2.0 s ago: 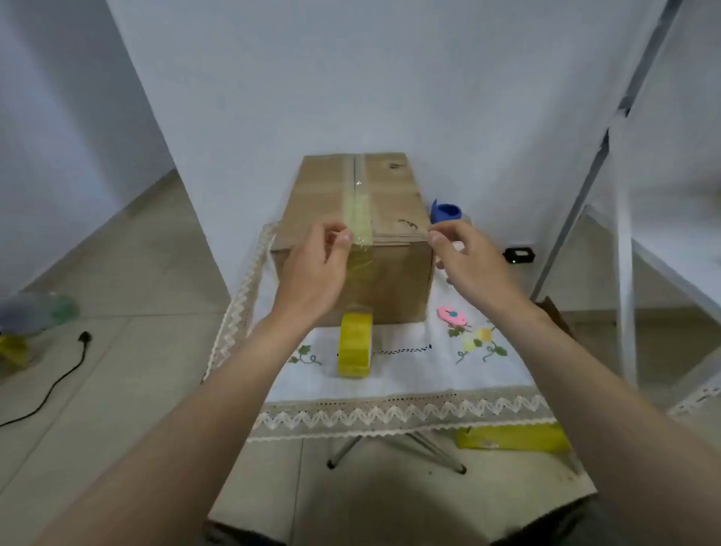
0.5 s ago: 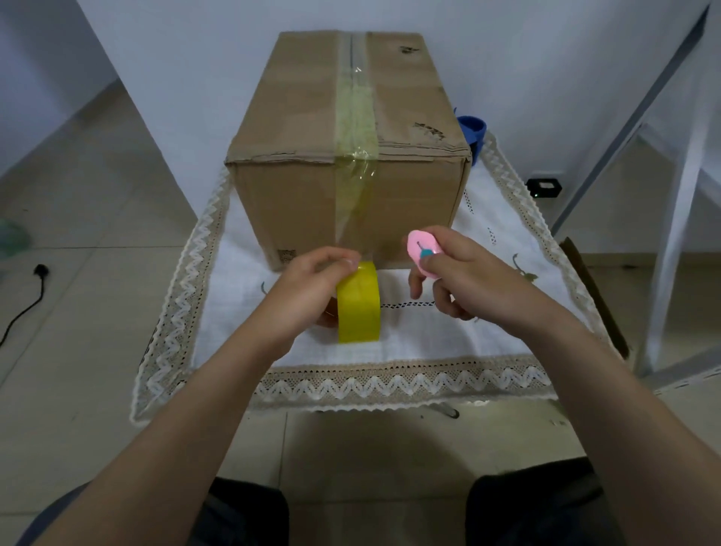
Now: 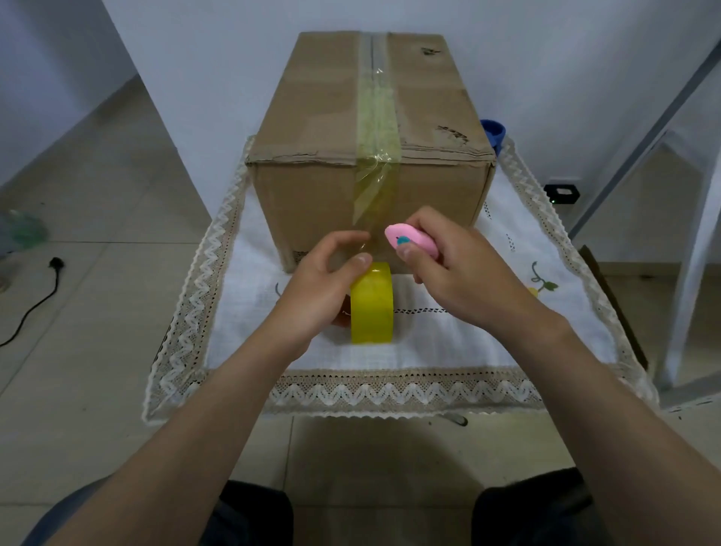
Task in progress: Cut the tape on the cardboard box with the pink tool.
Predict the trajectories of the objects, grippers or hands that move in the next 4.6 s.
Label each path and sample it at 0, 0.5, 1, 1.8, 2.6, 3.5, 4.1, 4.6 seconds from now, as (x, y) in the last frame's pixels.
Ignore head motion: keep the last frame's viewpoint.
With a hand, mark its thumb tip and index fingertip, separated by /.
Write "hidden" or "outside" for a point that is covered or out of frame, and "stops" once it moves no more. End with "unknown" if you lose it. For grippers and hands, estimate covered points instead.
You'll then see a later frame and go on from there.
pink mini cutter: (411, 240) (391, 248) (387, 257) (371, 259) (374, 256) (385, 259) (396, 259) (405, 262)
left hand: (367, 248)/(375, 232) (369, 250)/(376, 231) (379, 270)/(375, 235) (380, 291)/(370, 242) (383, 285)/(370, 238) stops
right hand: (400, 245)/(407, 249) (376, 249)/(394, 253) (374, 256)/(400, 260) (359, 258)/(383, 261) (363, 254)/(387, 259) (371, 258)/(400, 263) (381, 260)/(410, 263) (392, 265)/(418, 269)

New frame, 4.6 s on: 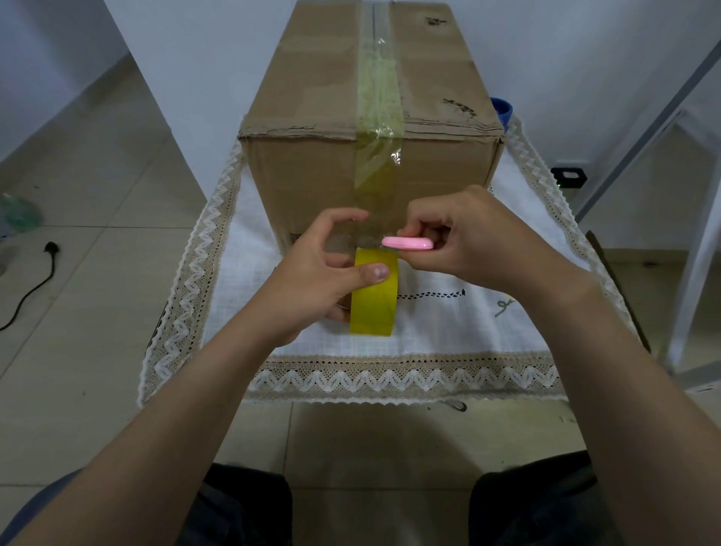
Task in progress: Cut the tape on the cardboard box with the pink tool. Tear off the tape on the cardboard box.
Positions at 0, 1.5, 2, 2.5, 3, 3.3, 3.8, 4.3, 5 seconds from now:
yellow tape roll: (373, 293) (374, 294) (387, 296) (391, 294) (391, 295) (470, 280) (547, 205) (523, 216) (535, 211)
pink mini cutter: (408, 243) (409, 242) (474, 248) (495, 254) stops
left hand: (386, 268)/(371, 218) (386, 272)/(369, 215) (403, 272)/(384, 209) (404, 266)/(370, 213) (405, 271)/(371, 217) (377, 220)/(373, 218) (364, 212)/(374, 220) (367, 211)/(371, 217) (368, 211)/(368, 216)
right hand: (394, 247)/(421, 251) (396, 245)/(427, 249) (472, 249)/(478, 259) (493, 247)/(516, 238) (384, 253)/(397, 288) (427, 235)/(445, 253) (536, 201)/(550, 216) (500, 204)/(519, 191) (420, 154)/(426, 119)

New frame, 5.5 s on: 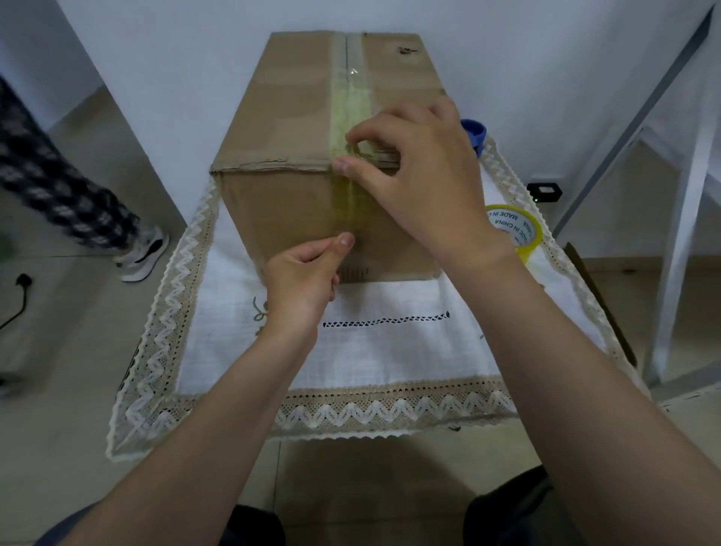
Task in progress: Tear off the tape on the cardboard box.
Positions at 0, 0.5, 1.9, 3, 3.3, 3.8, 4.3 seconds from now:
right hand: (335, 154)/(349, 137) (332, 205)/(354, 145) (347, 191)/(369, 164) (351, 199)/(373, 167) (358, 162)/(369, 161) (357, 209)/(372, 161) (368, 194)/(372, 158)

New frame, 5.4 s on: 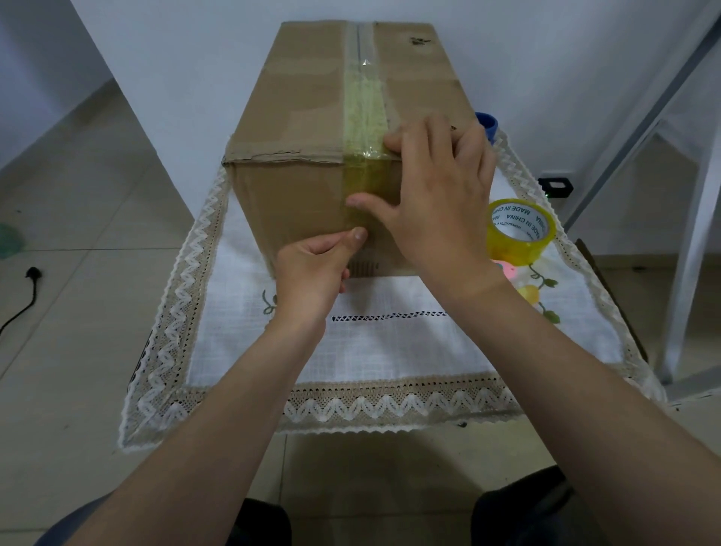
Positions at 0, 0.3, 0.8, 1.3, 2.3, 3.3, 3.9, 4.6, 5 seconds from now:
left hand: (360, 227)/(358, 232) (360, 227)/(357, 233) (361, 226)/(357, 231) (358, 227)/(359, 234) (355, 158)/(350, 127) (354, 234)/(334, 140) (368, 167)/(346, 143) (370, 236)/(339, 144) (362, 163)/(349, 140)
right hand: (346, 197)/(398, 152) (343, 187)/(403, 154) (343, 213)/(401, 158) (341, 214)/(400, 158) (365, 162)/(403, 155) (359, 231)/(402, 150) (376, 158)/(398, 156) (382, 238)/(401, 145) (380, 165)/(399, 153)

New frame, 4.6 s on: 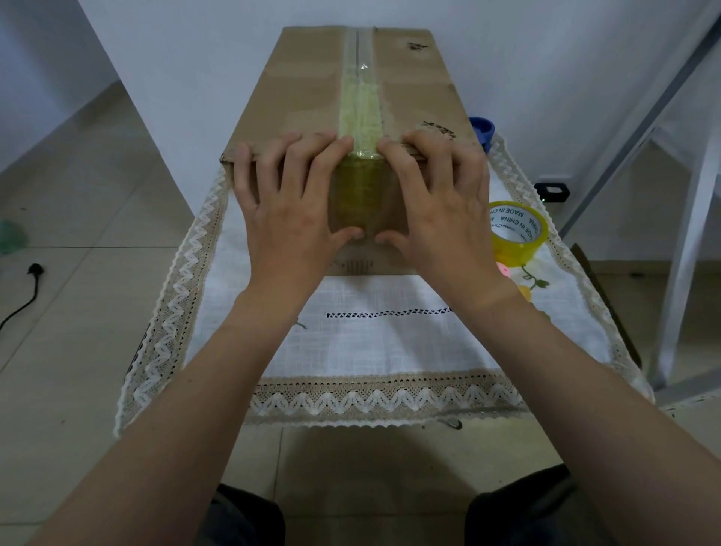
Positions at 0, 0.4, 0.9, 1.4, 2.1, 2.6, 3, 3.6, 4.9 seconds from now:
left hand: (364, 234)/(335, 143) (356, 162)/(344, 140) (361, 155)/(345, 139) (365, 187)/(345, 142) (368, 204)/(340, 144) (360, 206)/(339, 139) (363, 181)/(341, 140) (351, 224)/(334, 141) (434, 192)/(412, 237)
right hand: (376, 237)/(395, 145) (373, 164)/(393, 153) (368, 165)/(389, 159) (355, 172)/(395, 160) (367, 191)/(398, 157) (354, 211)/(398, 154) (354, 157)/(405, 160) (366, 219)/(399, 151) (500, 252)/(484, 239)

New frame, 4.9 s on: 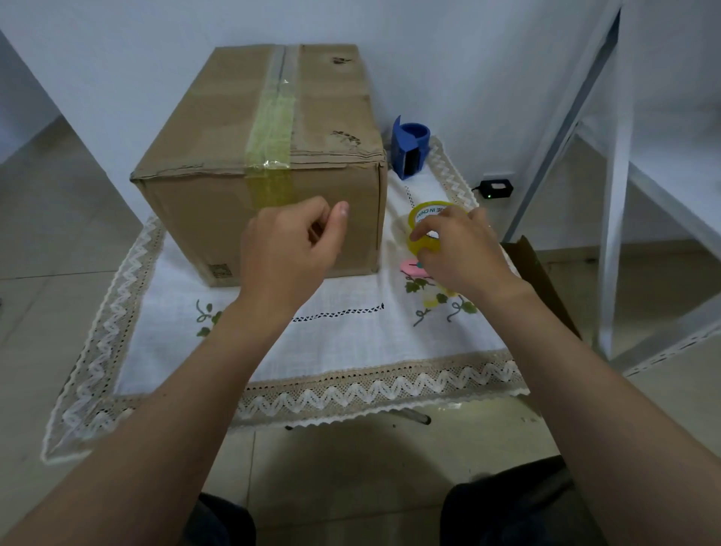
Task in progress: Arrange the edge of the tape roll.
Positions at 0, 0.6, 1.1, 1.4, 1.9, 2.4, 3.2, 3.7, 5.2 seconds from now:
yellow tape roll: (435, 227) (435, 227) (436, 228) (438, 230) (358, 286) (337, 294) (335, 297) (338, 303) (336, 310)
pink mini cutter: (417, 269) (416, 268) (395, 257) (394, 264) stops
left hand: (338, 199)/(327, 243) (355, 220)/(340, 263) (345, 226)/(333, 267) (347, 234)/(335, 275) (363, 266)/(366, 285) (349, 309)/(352, 296) (350, 322)/(353, 311) (353, 331)/(352, 323) (360, 331)/(346, 336)
right hand: (426, 250)/(412, 238) (409, 270)/(428, 265) (389, 246)/(429, 244) (440, 239)/(430, 205) (377, 256)/(374, 243) (343, 284)/(344, 251) (359, 273)/(355, 271) (359, 279)/(350, 271) (359, 305)/(337, 275)

